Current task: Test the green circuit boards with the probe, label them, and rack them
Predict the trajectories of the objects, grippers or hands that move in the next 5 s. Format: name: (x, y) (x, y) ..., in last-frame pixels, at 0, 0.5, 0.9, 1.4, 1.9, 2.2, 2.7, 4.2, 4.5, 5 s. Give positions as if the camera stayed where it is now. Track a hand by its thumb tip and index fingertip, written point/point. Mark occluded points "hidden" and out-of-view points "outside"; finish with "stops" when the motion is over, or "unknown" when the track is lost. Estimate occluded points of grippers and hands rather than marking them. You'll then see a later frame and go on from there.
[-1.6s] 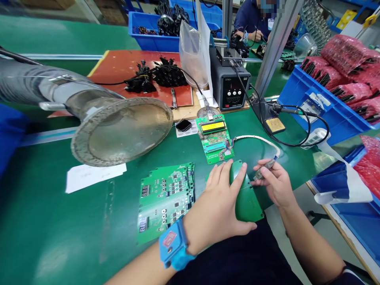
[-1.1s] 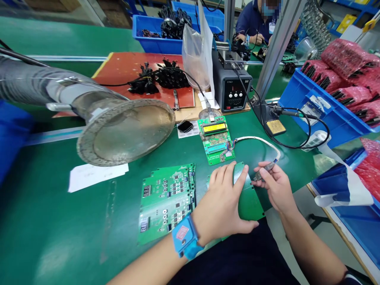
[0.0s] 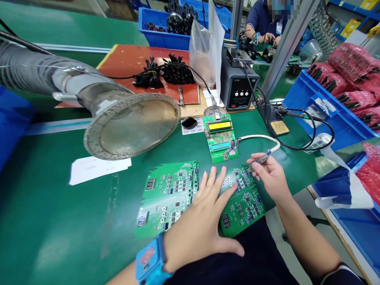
test probe with white cable: (260, 161) (264, 158) (255, 159) (254, 161) (255, 161) (255, 161) (255, 161) (268, 180) (267, 184) (266, 186)
left hand: (244, 259)/(239, 185) (244, 231)/(248, 183) unknown
right hand: (253, 163)/(251, 157) (258, 158)/(257, 153) (250, 162)/(248, 155) (247, 165)/(245, 158) (248, 165)/(246, 159) (248, 165)/(246, 160) (248, 165)/(246, 160) (261, 185)/(259, 175) (260, 189)/(257, 180) (259, 191)/(255, 184)

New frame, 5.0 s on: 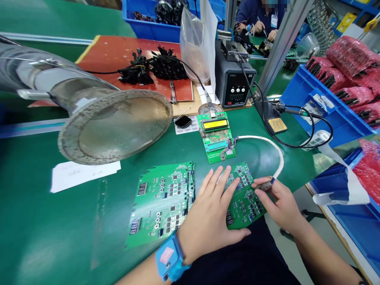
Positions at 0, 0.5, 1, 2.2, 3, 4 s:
test probe with white cable: (265, 186) (265, 186) (266, 186) (266, 186) (259, 162) (250, 161)
green circuit board panel: (237, 199) (237, 199) (237, 199) (237, 199) (177, 199) (162, 205)
left hand: (246, 232)/(242, 180) (245, 231)/(241, 180) (245, 231)/(240, 180) (246, 235)/(241, 179) (183, 230)/(183, 180) (239, 234)/(240, 188)
right hand: (258, 192)/(254, 185) (258, 191)/(254, 187) (258, 191)/(254, 187) (259, 191)/(254, 187) (251, 165)/(249, 157) (243, 165)/(240, 160)

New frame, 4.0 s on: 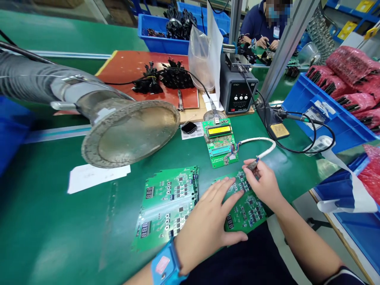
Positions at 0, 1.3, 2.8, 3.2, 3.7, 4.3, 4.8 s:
test probe with white cable: (252, 165) (253, 166) (267, 189) stops
right hand: (246, 169)/(243, 164) (247, 170)/(245, 165) (261, 194)/(256, 188) (258, 195)/(254, 192) stops

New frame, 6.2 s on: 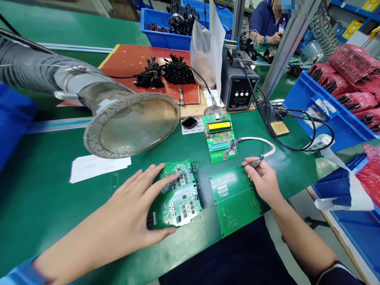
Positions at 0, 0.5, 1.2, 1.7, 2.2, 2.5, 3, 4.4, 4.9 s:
test probe with white cable: (255, 164) (264, 165) (264, 166) (267, 166) (250, 160) (248, 161) stops
left hand: (167, 222)/(175, 176) (245, 232)/(253, 176) (252, 248)/(234, 190) (236, 211)/(231, 186) (244, 215)/(241, 187) (244, 215)/(241, 187) (243, 215)/(239, 186) (242, 215)/(241, 187) (246, 214)/(238, 184)
right hand: (246, 167)/(245, 161) (261, 164)/(260, 158) (260, 166)/(259, 161) (263, 166)/(261, 162) (243, 163)/(242, 157) (241, 166)/(239, 159) (240, 166)/(236, 160) stops

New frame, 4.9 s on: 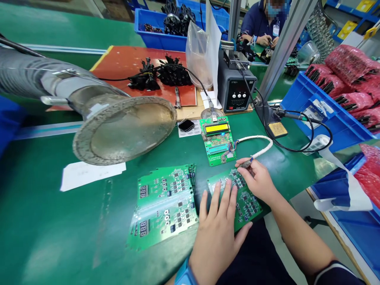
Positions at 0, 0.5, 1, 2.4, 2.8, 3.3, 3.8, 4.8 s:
test probe with white cable: (245, 164) (246, 165) (260, 184) (258, 188) (259, 187) (258, 187) (259, 187) (247, 164)
left hand: (246, 218)/(238, 187) (245, 215)/(238, 188) (246, 214)/(237, 186) (246, 231)/(232, 178) (245, 230)/(232, 177) (246, 231)/(233, 178) (248, 229)/(235, 177) (241, 231)/(243, 197)
right hand: (240, 169)/(237, 165) (240, 169)/(236, 164) (255, 189)/(250, 182) (252, 193)/(247, 188) (252, 192)/(247, 188) (252, 192)/(248, 188) (253, 192)/(248, 189) (242, 169)/(237, 162)

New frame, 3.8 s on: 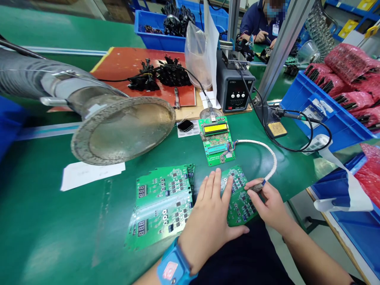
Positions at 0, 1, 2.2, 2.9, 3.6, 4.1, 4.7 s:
test probe with white cable: (257, 188) (246, 164) (245, 164) (245, 164) (247, 165) (260, 186) (258, 187)
left hand: (247, 229)/(234, 177) (240, 231)/(241, 197) (238, 233)/(236, 188) (242, 227)/(248, 215) stops
right hand: (251, 192)/(246, 189) (241, 169)/(236, 162) (240, 168)/(237, 164) (240, 168)/(237, 165) (241, 169)/(239, 164) (253, 190)/(249, 185) (251, 190)/(248, 189)

